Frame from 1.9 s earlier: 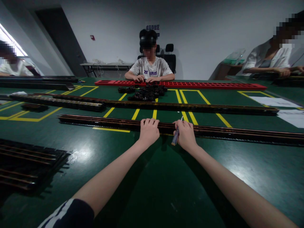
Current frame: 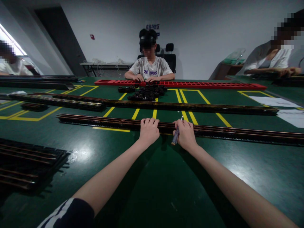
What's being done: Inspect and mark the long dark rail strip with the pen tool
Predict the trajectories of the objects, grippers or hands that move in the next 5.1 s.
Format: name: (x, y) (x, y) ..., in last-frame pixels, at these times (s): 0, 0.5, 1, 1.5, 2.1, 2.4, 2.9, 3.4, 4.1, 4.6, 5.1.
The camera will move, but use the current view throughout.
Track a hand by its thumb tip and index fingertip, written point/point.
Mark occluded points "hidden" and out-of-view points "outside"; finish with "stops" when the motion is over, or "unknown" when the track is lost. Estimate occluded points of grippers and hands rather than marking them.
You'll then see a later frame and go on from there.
long dark rail strip: (176, 129) (176, 129) (176, 129) (176, 129) (176, 129) (176, 129) (176, 129) (176, 129) (178, 129) (181, 129) (183, 129)

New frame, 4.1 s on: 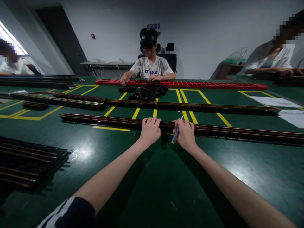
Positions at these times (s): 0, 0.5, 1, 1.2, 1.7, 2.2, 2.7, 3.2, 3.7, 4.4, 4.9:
long dark rail strip: (179, 129) (182, 129) (183, 128) (186, 129) (189, 129) stops

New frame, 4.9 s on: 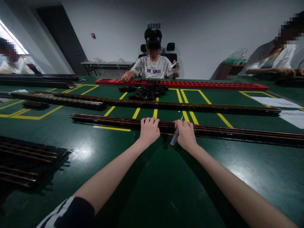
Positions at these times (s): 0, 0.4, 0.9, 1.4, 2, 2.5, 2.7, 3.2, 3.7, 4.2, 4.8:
long dark rail strip: (190, 130) (190, 130) (190, 130) (191, 130) (204, 132) (204, 131) (205, 132) (210, 132) (211, 132) (217, 133) (218, 133)

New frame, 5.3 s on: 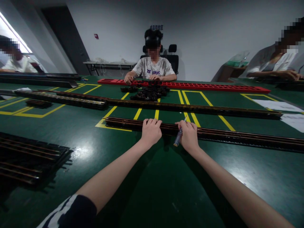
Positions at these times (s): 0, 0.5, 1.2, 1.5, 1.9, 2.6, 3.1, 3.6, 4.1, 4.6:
long dark rail strip: (228, 136) (228, 136) (234, 137) (236, 137) (238, 138) (248, 139) (253, 139) (249, 138) (242, 138) (231, 137)
purple-grey pen tool: (180, 136) (176, 136) (177, 136) (176, 135) (176, 135) (178, 135) (178, 136) (179, 136) (180, 132) (156, 111)
left hand: (159, 126)/(162, 123) (158, 126)/(162, 123) (159, 127)/(162, 123) (159, 126)/(162, 122) (159, 126)/(161, 123) (158, 126)/(161, 123) (151, 122)/(155, 119) (116, 116)/(122, 121) (116, 117)/(122, 122) (116, 116)/(122, 119)
right hand: (182, 131)/(178, 130) (176, 131)/(175, 130) (176, 132)/(175, 130) (175, 131)/(175, 130) (175, 131)/(175, 130) (181, 133)/(176, 131) (181, 134)/(177, 131) (178, 133)/(176, 131) (176, 125)/(176, 122) (143, 109)/(143, 117)

